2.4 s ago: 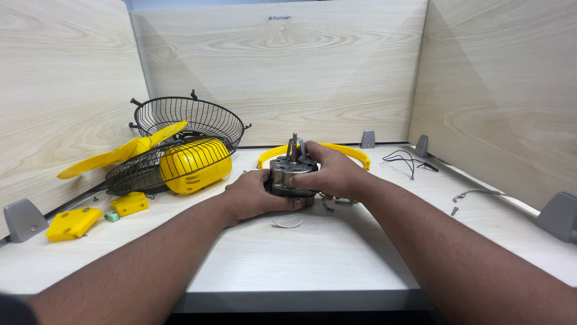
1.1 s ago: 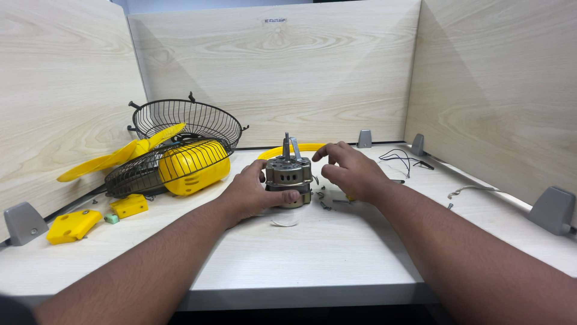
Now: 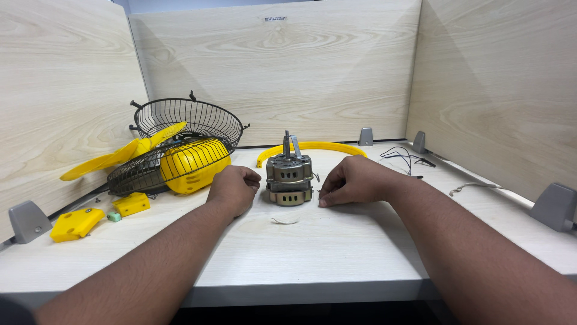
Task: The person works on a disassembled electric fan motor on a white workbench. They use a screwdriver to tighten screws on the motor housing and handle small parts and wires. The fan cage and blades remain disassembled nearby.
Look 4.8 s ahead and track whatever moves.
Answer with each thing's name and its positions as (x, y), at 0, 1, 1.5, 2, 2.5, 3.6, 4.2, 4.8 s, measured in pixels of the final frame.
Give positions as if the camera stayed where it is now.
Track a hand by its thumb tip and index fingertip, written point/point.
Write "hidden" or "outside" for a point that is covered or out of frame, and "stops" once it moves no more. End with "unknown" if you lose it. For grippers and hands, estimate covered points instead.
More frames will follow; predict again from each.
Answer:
left hand: (252, 190)/(258, 181) (303, 204)/(281, 161) (303, 202)/(283, 168) (301, 203)/(281, 172) (296, 204)/(273, 152) (293, 182)/(286, 166) (287, 179)/(288, 164) (279, 178)/(283, 164)
right hand: (323, 207)/(327, 199) (299, 151)/(295, 141) (277, 176)/(277, 172) (277, 182)/(280, 177) (281, 191)/(276, 184) (290, 170)/(300, 147) (295, 166)/(309, 147) (300, 169)/(316, 150)

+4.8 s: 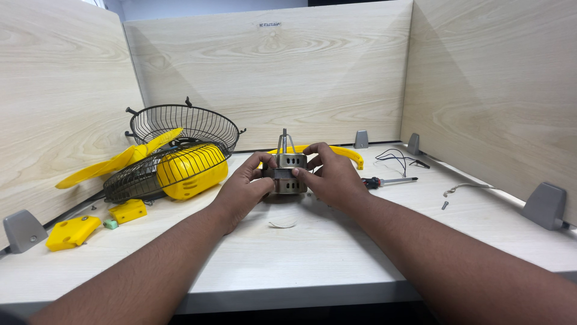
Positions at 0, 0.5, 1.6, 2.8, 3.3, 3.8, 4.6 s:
metal fan motor: (286, 174) (285, 175) (275, 175) (266, 173) (272, 169) stops
left hand: (273, 183)/(277, 168) (297, 215)/(275, 164) (283, 191)/(263, 164) (279, 188)/(253, 162) (286, 188)/(263, 157) (291, 192)/(273, 157) (291, 183)/(265, 158)
right hand: (294, 174)/(310, 155) (294, 170)/(309, 163) (288, 188)/(291, 156) (331, 204)/(328, 202) (291, 170)/(294, 162) (287, 173)/(285, 168) (283, 170)/(290, 173)

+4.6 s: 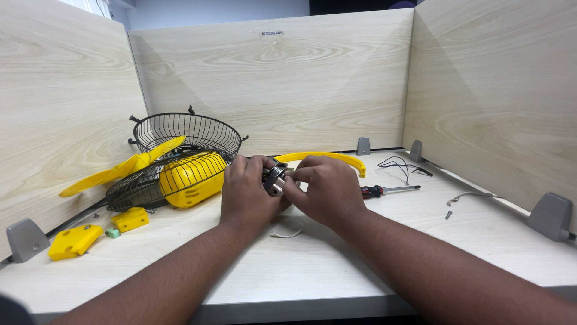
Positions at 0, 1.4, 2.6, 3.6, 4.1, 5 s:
metal fan motor: (277, 180) (277, 179) (276, 181) (265, 187) (264, 188) (285, 188)
left hand: (294, 192)/(268, 167) (285, 195)/(262, 167) (286, 194)/(263, 168) (265, 204)/(257, 159) (255, 203)/(268, 165) (288, 202)/(273, 165)
right hand: (286, 180)/(293, 182) (281, 187)/(289, 174) (280, 188)/(285, 173) (326, 194)/(326, 193) (340, 212)/(337, 203) (300, 174)/(295, 162)

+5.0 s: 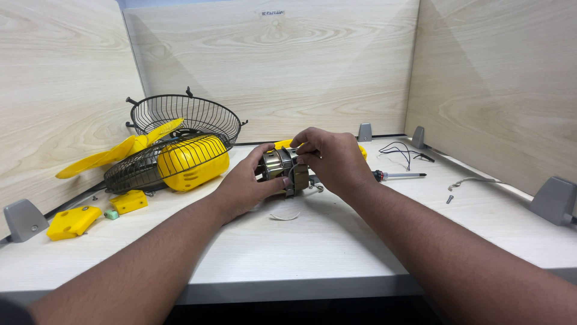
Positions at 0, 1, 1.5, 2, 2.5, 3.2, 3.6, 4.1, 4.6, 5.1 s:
metal fan motor: (285, 172) (288, 173) (290, 173) (285, 166) (286, 162) (285, 162) (279, 161) (278, 163) (278, 156) (287, 157)
left hand: (288, 185)/(273, 147) (287, 166)/(272, 146) (286, 156)/(271, 141) (280, 160)/(274, 152) (278, 162)/(272, 153) (277, 162)/(271, 156) (276, 161)/(270, 159) (288, 161)/(278, 156) (300, 173)/(273, 121) (306, 175)/(279, 134)
right hand: (300, 156)/(296, 144) (299, 158)/(301, 154) (298, 161)/(300, 153) (312, 191)/(308, 182) (322, 188)/(324, 173) (327, 187)/(330, 180) (306, 183)/(317, 180) (309, 180)/(322, 178) (325, 175)/(322, 170) (359, 157)/(350, 152)

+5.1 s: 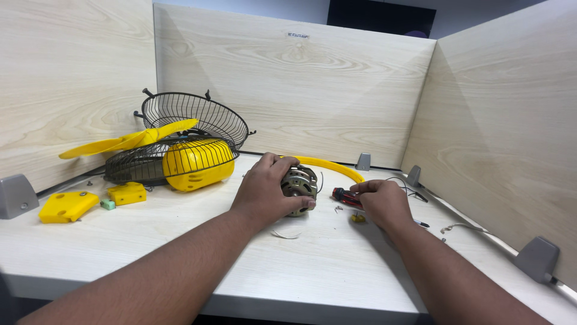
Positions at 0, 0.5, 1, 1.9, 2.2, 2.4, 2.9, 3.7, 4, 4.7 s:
metal fan motor: (298, 188) (292, 194) (292, 193) (290, 196) (289, 196) (290, 195) (287, 197) (289, 199) (290, 199) (293, 196)
left hand: (314, 210)/(294, 164) (309, 208)/(287, 167) (302, 208)/(298, 169) (294, 199)/(297, 172) (296, 203)/(291, 168) (301, 207)/(289, 163) (298, 208)/(289, 174) (303, 209)/(295, 178) (304, 209)/(298, 177) (305, 208)/(297, 173)
right hand: (362, 198)/(353, 192) (314, 212)/(312, 198) (321, 213)/(312, 206) (320, 215)/(322, 213) (318, 213)/(319, 208) (323, 215)/(325, 213) (314, 186)/(313, 181) (307, 186)/(307, 185) (307, 185)/(308, 187) (309, 186)/(312, 187)

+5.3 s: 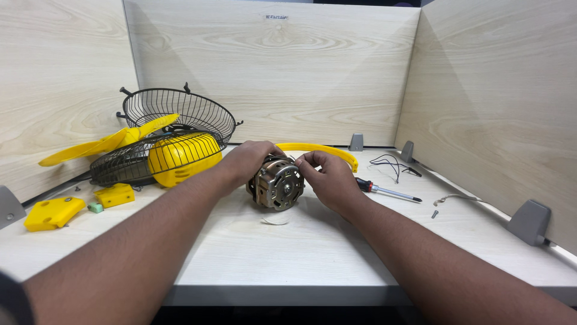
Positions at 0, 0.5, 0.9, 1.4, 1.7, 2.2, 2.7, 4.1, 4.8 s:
small silver screw: (435, 214) (435, 214) (435, 214) (435, 214) (435, 214) (435, 214) hidden (286, 157) (289, 160)
left hand: (274, 149)/(283, 158) (286, 160)/(288, 161) (289, 153)/(290, 158) (285, 157)/(285, 160) (277, 152)/(274, 152) (224, 184)/(230, 180) (297, 164)/(266, 156) (293, 195)/(282, 159) (295, 195)/(282, 159)
right hand: (297, 162)/(300, 168) (300, 166)/(300, 171) (310, 157)/(311, 161) (311, 154)/(310, 159) (312, 157)/(316, 158) (308, 195)/(312, 191) (404, 204)/(430, 210) (289, 152)/(291, 159) (294, 159)/(290, 164)

